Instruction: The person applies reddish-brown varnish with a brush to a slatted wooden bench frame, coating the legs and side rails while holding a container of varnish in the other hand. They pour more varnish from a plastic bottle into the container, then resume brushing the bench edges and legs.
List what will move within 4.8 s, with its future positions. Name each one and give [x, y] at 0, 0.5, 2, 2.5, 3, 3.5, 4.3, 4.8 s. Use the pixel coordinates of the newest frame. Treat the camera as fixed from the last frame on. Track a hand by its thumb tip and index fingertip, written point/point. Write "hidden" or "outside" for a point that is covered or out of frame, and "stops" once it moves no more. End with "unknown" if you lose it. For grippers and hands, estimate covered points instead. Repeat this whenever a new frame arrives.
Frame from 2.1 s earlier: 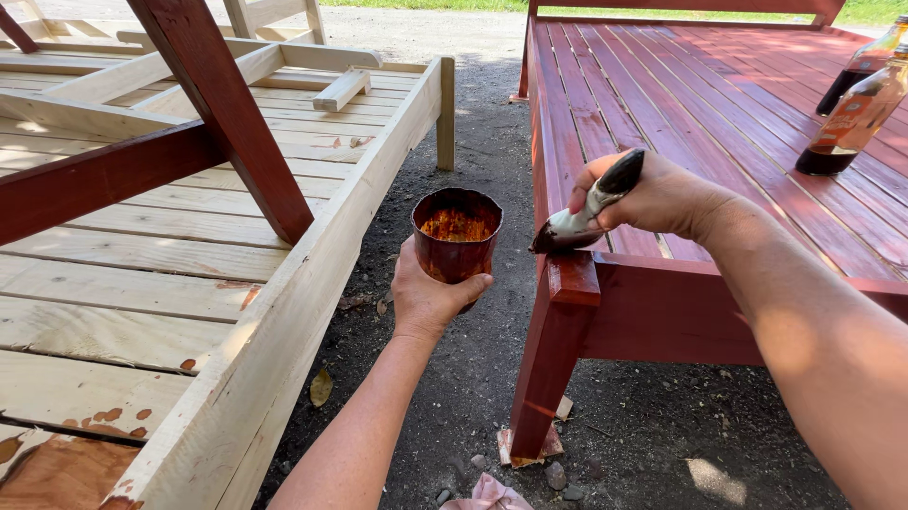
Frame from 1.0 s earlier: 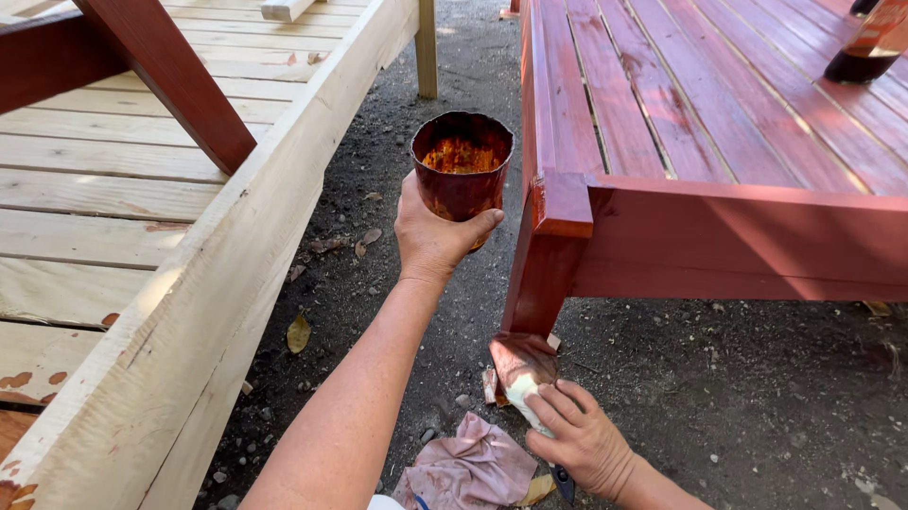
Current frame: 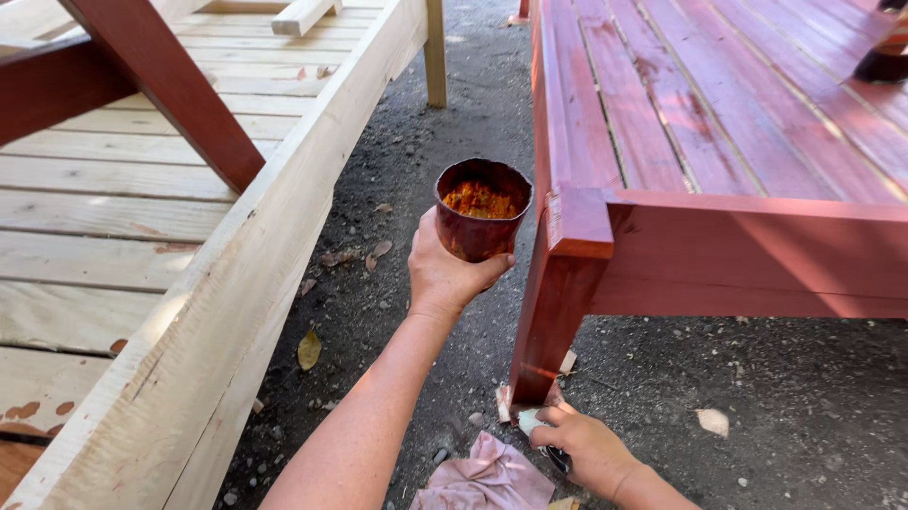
varnish-stained cup: [481, 210] [482, 182] [872, 65] outside outside [743, 188] [519, 199] [701, 162]
paintbrush with black handle and white wrap: [539, 426] [641, 327] outside outside outside outside [624, 250] outside
left hand: [509, 259]/[446, 205] [516, 232]/[451, 181] outside/[798, 82] outside outside [792, 263]/[689, 191] [585, 269]/[472, 204] [755, 238]/[654, 168]
right hand: [562, 464]/[534, 444] [665, 366]/[645, 347] outside outside outside outside [611, 264]/[624, 253] outside

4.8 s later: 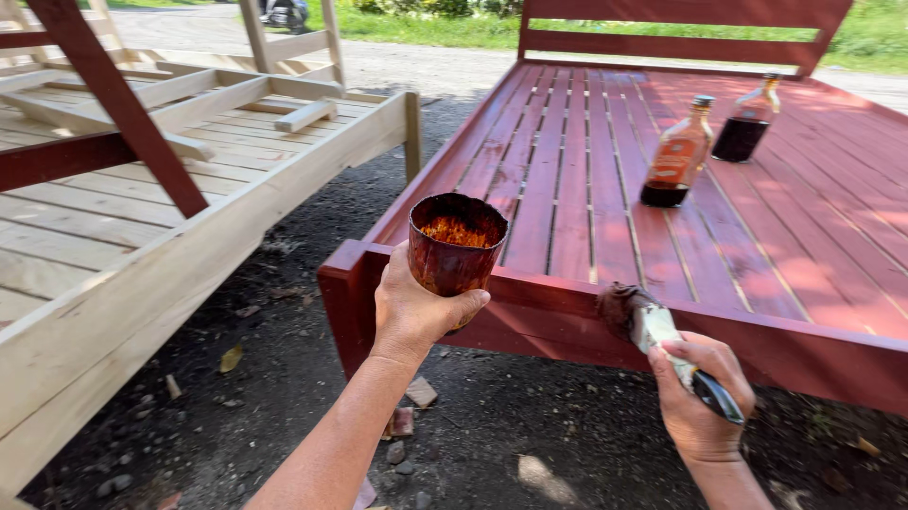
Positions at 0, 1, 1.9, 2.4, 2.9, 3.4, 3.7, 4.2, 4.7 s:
varnish-stained cup: [455, 244] [469, 250] [319, 263] [412, 266] [587, 292] [612, 310] [574, 322] [540, 342] [513, 341]
paintbrush with black handle and white wrap: [663, 343] [674, 357] [380, 323] [516, 344] [811, 417] outside [693, 389] [709, 294] [544, 360]
left hand: [485, 297]/[432, 245] [499, 303]/[440, 245] [359, 313]/[295, 263] [442, 318]/[381, 262] [613, 350]/[550, 279] [636, 370]/[573, 297] [598, 379]/[539, 309] [550, 397]/[502, 319] [544, 399]/[496, 318]
right hand: [658, 352]/[673, 347] [646, 370]/[655, 359] [377, 341]/[373, 329] [514, 360]/[515, 349] [802, 434]/[815, 423] outside [683, 402]/[690, 391] [689, 320]/[701, 285] [543, 397]/[526, 377]

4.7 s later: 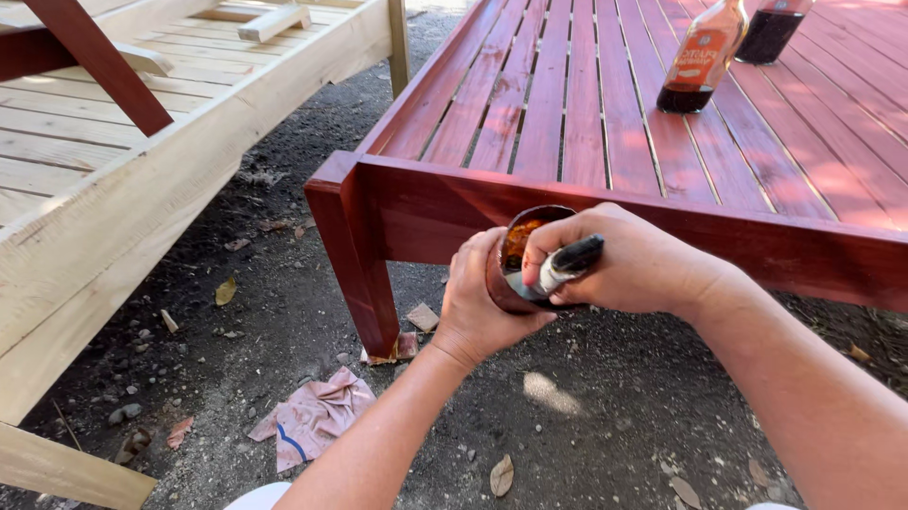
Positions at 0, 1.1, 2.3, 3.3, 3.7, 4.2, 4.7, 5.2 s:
varnish-stained cup: [519, 255] [389, 257] [503, 208] [465, 191] [336, 201] [299, 217] [298, 221] [314, 222]
paintbrush with black handle and white wrap: [556, 269] [529, 224] [694, 305] [863, 313] [545, 261] [393, 250] [413, 235] [406, 298]
left hand: [551, 313]/[502, 230] [407, 310]/[370, 251] [527, 267]/[483, 202] [501, 246]/[445, 182] [378, 254]/[300, 198] [343, 265]/[261, 216] [342, 268]/[265, 221] [354, 269]/[279, 220]
right hand: [555, 306]/[537, 288] [539, 234]/[547, 218] [688, 320]/[698, 309] [825, 316]/[846, 321] [520, 278]/[528, 269] [387, 274]/[388, 265] [404, 260]/[412, 252] [402, 318]/[403, 308]

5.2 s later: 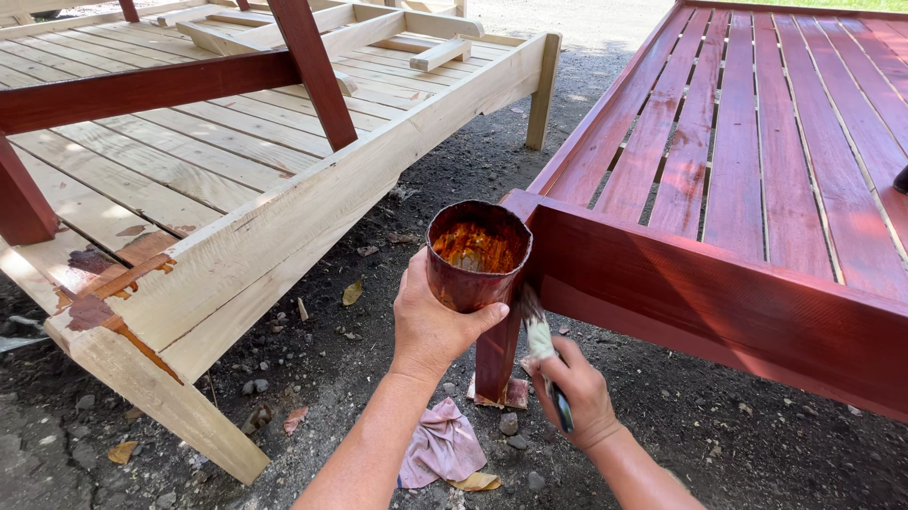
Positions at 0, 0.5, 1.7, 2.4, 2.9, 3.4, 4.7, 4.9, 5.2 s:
varnish-stained cup: [477, 255] [538, 263] [548, 263] [498, 255] [517, 258] [550, 250] [467, 250] stops
paintbrush with black handle and white wrap: [541, 347] [702, 383] [630, 350] [578, 344] [579, 345] [841, 439] [697, 371] [668, 369] [597, 274]
left hand: [506, 310]/[444, 247] [561, 321]/[501, 249] [569, 321]/[507, 251] [525, 311]/[459, 250] [542, 316]/[476, 251] [578, 305]/[514, 242] [498, 302]/[432, 247] [500, 301]/[436, 246] [494, 302]/[428, 246]
right hand: [533, 367]/[537, 357] [695, 411]/[698, 395] [609, 365]/[613, 360] [571, 368]/[572, 356] [575, 371]/[574, 361] [831, 466]/[838, 450] [678, 387]/[689, 380] [648, 384]/[661, 378] [587, 285]/[602, 284]

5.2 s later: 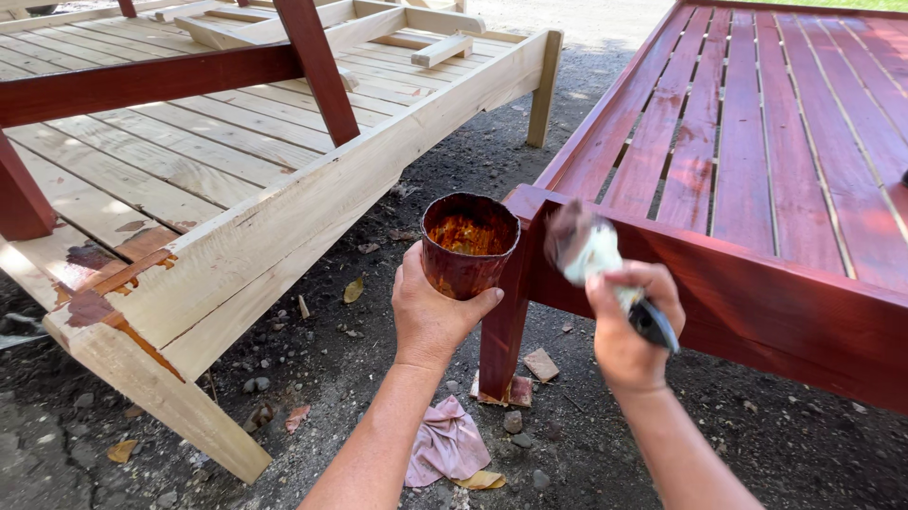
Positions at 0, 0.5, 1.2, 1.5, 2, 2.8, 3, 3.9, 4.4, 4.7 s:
varnish-stained cup: [468, 245] [456, 251] [457, 250] [455, 254] [471, 251] [465, 251] [463, 255] [451, 249] [459, 242] [447, 238]
paintbrush with black handle and white wrap: [603, 269] [550, 370] [582, 287] [551, 352] [545, 361] [590, 267] [563, 327] [545, 375] [586, 288] [622, 241]
left hand: [499, 297]/[432, 241] [484, 301]/[422, 250] [486, 299]/[422, 248] [484, 303]/[419, 253] [497, 303]/[434, 251] [495, 300]/[430, 249] [492, 302]/[427, 252] [482, 299]/[416, 250] [490, 293]/[424, 243] [484, 285]/[416, 239]
right hand: [594, 279]/[608, 279] [541, 375]/[548, 371] [573, 302]/[583, 302] [538, 368]/[552, 363] [540, 376]/[547, 369] [576, 292]/[591, 292] [546, 354]/[564, 343] [548, 357]/[552, 358] [598, 271]/[599, 272] [617, 254]/[640, 244]

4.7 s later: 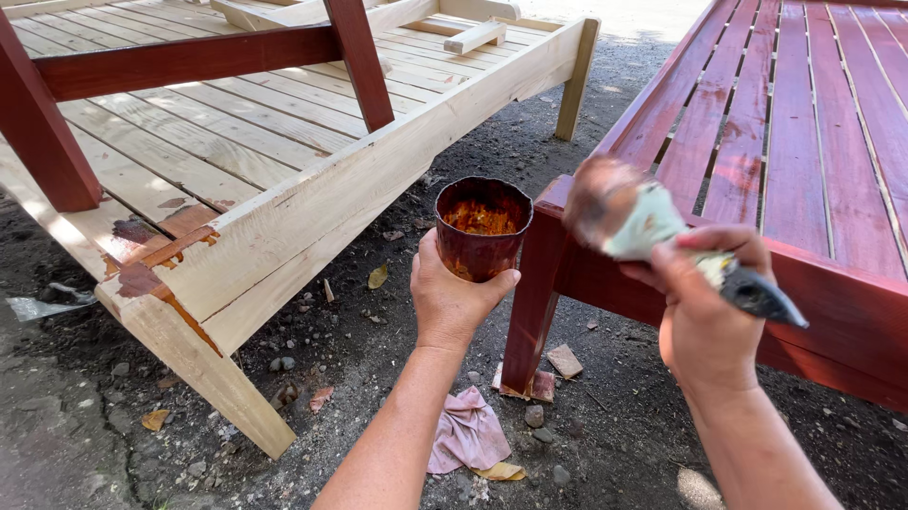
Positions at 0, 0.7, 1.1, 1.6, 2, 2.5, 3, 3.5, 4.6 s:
varnish-stained cup: [481, 228] [479, 234] [488, 232] [526, 221] [710, 252] [787, 261] [634, 214] [578, 212] [738, 254]
paintbrush with black handle and white wrap: [667, 238] [532, 346] [634, 236] [647, 268] outside outside [813, 387] [574, 333] outside
left hand: [516, 277]/[449, 228] [510, 282]/[446, 235] [520, 281]/[455, 232] [562, 277]/[487, 215] [737, 318]/[666, 238] [821, 335]/[732, 246] [671, 279]/[593, 204] [610, 280]/[533, 205] [755, 329]/[682, 240]
right hand: [660, 251]/[686, 241] [537, 375]/[535, 361] [620, 261]/[628, 254] [636, 285]/[648, 280] outside outside [757, 393]/[779, 398] [571, 353]/[573, 341] outside

